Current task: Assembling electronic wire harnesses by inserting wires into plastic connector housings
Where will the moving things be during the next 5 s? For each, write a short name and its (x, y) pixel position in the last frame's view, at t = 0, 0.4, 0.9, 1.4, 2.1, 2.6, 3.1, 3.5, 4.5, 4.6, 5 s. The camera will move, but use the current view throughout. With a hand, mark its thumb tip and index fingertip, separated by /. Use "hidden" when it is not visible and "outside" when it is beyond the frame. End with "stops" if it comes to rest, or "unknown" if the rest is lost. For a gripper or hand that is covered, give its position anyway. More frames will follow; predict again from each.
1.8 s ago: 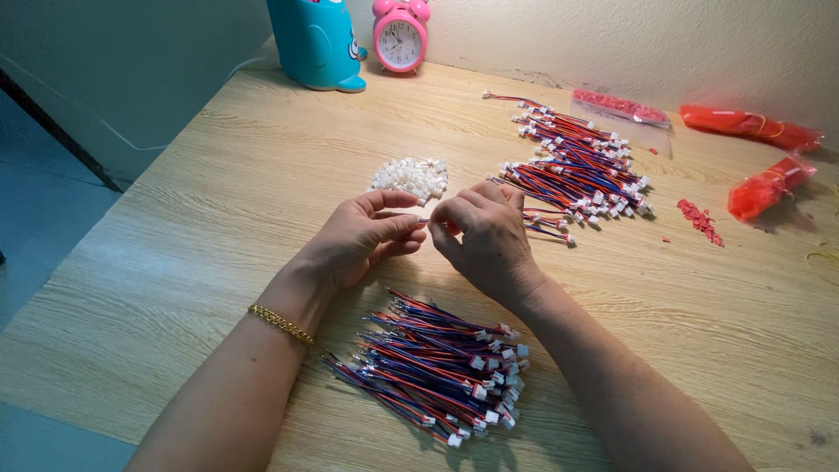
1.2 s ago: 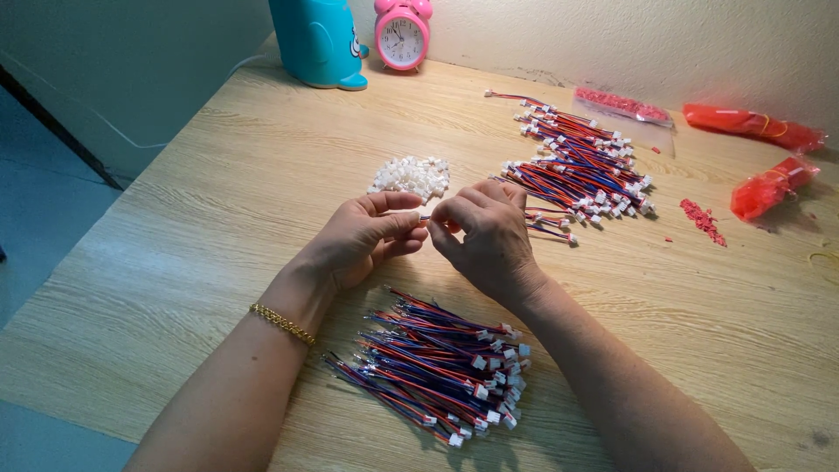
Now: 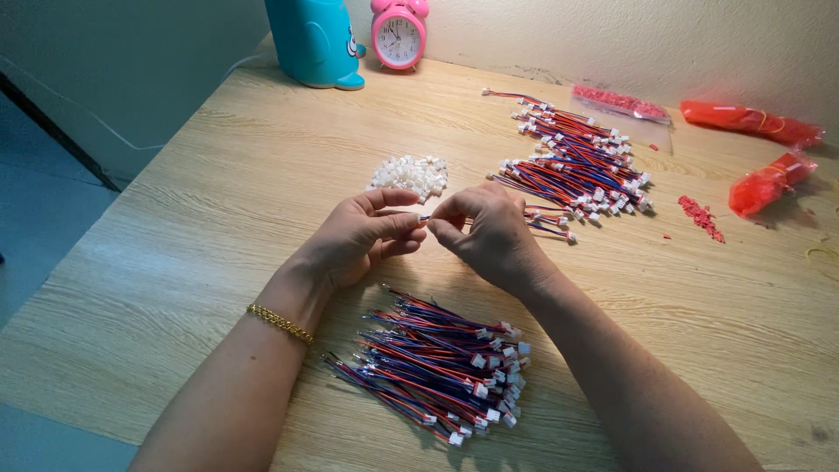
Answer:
red and blue wire harness: (429, 218) (428, 219) (474, 216) (494, 225) hidden hidden hidden hidden hidden hidden hidden
red and blue wire harness: hidden hidden hidden hidden (446, 237) (452, 227) (449, 219) (453, 226) (431, 214) (430, 210) (427, 220)
left hand: (418, 216)/(415, 200) (421, 216)/(417, 203) (423, 210)/(418, 194) (430, 217)/(431, 206) (432, 209)/(436, 187) (440, 226)/(451, 229) (413, 221)/(417, 224) (410, 224)/(412, 229) (419, 212)/(419, 213) stops
right hand: (433, 225)/(436, 222) (428, 223)/(436, 224) (477, 215)/(484, 190) (469, 329)/(476, 332) (475, 237)/(473, 240) (459, 221)/(450, 225) (482, 218)/(484, 228) (489, 213)/(497, 197) (443, 217)/(440, 222) (441, 211)/(439, 215) (435, 220)/(432, 222)

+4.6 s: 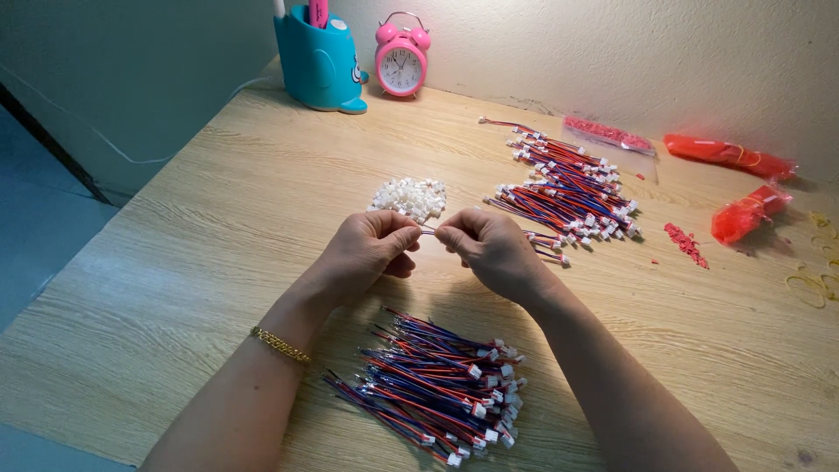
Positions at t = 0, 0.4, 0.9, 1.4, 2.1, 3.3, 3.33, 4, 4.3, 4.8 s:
red and blue wire harness: (430, 231) (427, 240) (430, 245) stops
small white connector housing: hidden hidden hidden (377, 210) (412, 224) (418, 233) (418, 233) (422, 235) stops
left hand: (419, 231)/(420, 233) (419, 233)/(418, 232) (389, 205)/(388, 204) (376, 214)/(371, 207) (408, 216)/(417, 228) (414, 220)/(424, 227) (415, 220)/(424, 227) (419, 225)/(424, 226) stops
right hand: (441, 232)/(438, 236) (435, 241)/(431, 242) (433, 240)/(432, 242) (429, 249)/(432, 251) (435, 240)/(436, 244) (440, 241)/(440, 246) (440, 241)/(441, 246) (439, 246)/(436, 250) stops

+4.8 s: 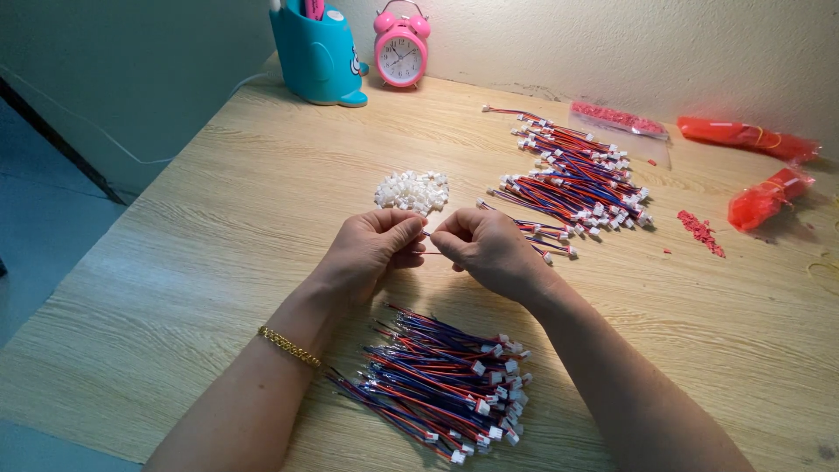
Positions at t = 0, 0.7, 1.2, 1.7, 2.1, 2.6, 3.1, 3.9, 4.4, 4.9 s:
red and blue wire harness: (433, 243) (431, 238) (431, 239) (422, 231) (417, 233) (426, 225) (427, 224) (433, 226) (495, 241) (495, 241)
small white connector housing: (426, 231) (427, 226) (425, 228) (414, 222) (415, 221) (416, 222) (418, 223) (422, 225) (446, 236) (446, 236)
left hand: (423, 219)/(423, 222) (424, 216)/(426, 220) (424, 218)/(425, 232) (413, 204)/(416, 222) (411, 207)/(408, 211) (409, 207)/(407, 206) (411, 208)/(409, 207) (417, 209)/(413, 206) (426, 215)/(419, 205) (431, 222)/(428, 210)
right hand: (434, 241)/(432, 243) (434, 234)/(435, 239) (436, 232)/(435, 237) (427, 235)/(425, 225) (417, 240)/(415, 237) (432, 230)/(439, 231) (433, 229)/(439, 234) (437, 232)/(439, 229) (489, 343)/(482, 333) (466, 378)/(479, 362)

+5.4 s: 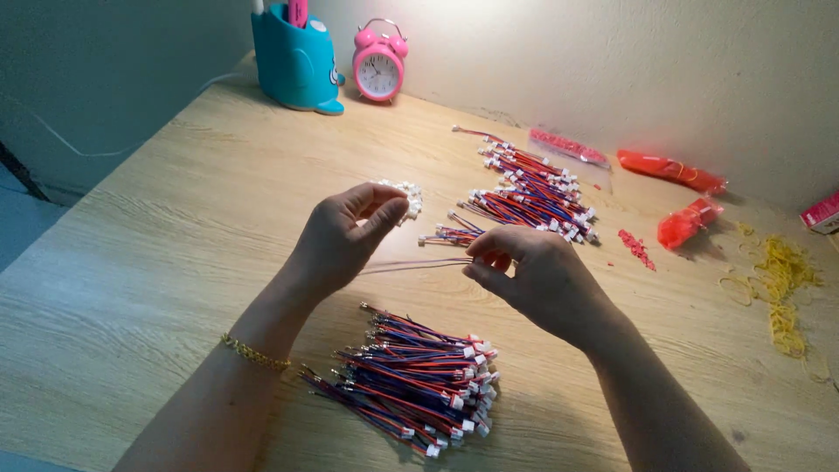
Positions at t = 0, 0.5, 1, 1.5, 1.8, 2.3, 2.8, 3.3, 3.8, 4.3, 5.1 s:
red and blue wire harness: (422, 265) (433, 254) (433, 250) (404, 232) (403, 232) (406, 232) (405, 237) stops
small white connector housing: hidden hidden hidden hidden hidden hidden hidden (360, 213) (384, 214) (393, 226) (396, 229)
left hand: (405, 203)/(408, 197) (424, 254)/(429, 255) (392, 244)/(393, 248) (395, 233)/(396, 230) (395, 229)/(395, 226) (400, 225)/(401, 225) (381, 216)/(381, 210) (361, 216)/(355, 214) (381, 214)/(383, 207) (386, 219)/(392, 219) (387, 225)/(394, 221)
right hand: (474, 273)/(470, 261) (443, 262)/(439, 251) (477, 264)/(476, 249) (415, 236)/(414, 241) (415, 238)/(415, 243) (411, 233)/(407, 231) (411, 241)/(410, 243) (412, 249)/(410, 249) (409, 248)/(407, 249) (412, 243)/(414, 244) (415, 243)/(418, 244)

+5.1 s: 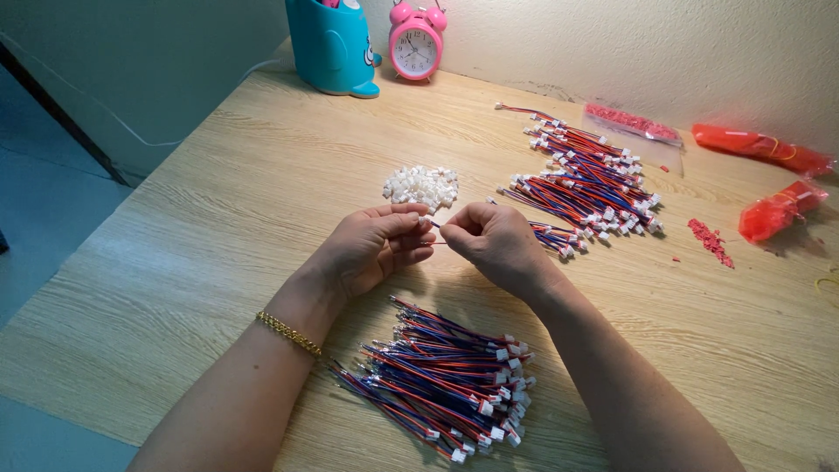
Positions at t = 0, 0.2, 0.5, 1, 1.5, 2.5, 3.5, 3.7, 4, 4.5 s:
right hand: (447, 235)/(450, 235) (447, 236)/(449, 237) (446, 238)/(448, 239) (446, 236)/(447, 238) (443, 236)/(441, 240) (446, 234)/(443, 237) (442, 226)/(439, 219) (436, 230)/(435, 223) (436, 232)/(440, 230) (445, 230)/(451, 234)

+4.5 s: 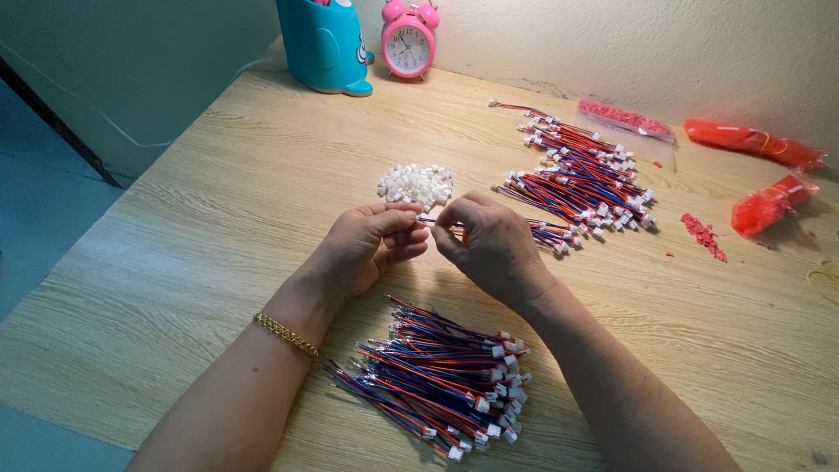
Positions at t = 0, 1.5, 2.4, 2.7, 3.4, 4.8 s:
red and blue wire harness: (431, 222) (432, 224) (454, 218) (501, 222) (501, 222) hidden
small white connector housing: (422, 218) (425, 221) (440, 213) (456, 206) stops
left hand: (415, 216)/(420, 210) (420, 218)/(424, 213) (423, 215)/(425, 202) (435, 226)/(437, 213) (441, 237)/(447, 223) (461, 249)/(465, 251)
right hand: (439, 229)/(445, 232) (437, 229)/(443, 234) (456, 224)/(462, 218) (496, 280)/(495, 281) (494, 361)/(489, 355) (475, 252)/(471, 243)

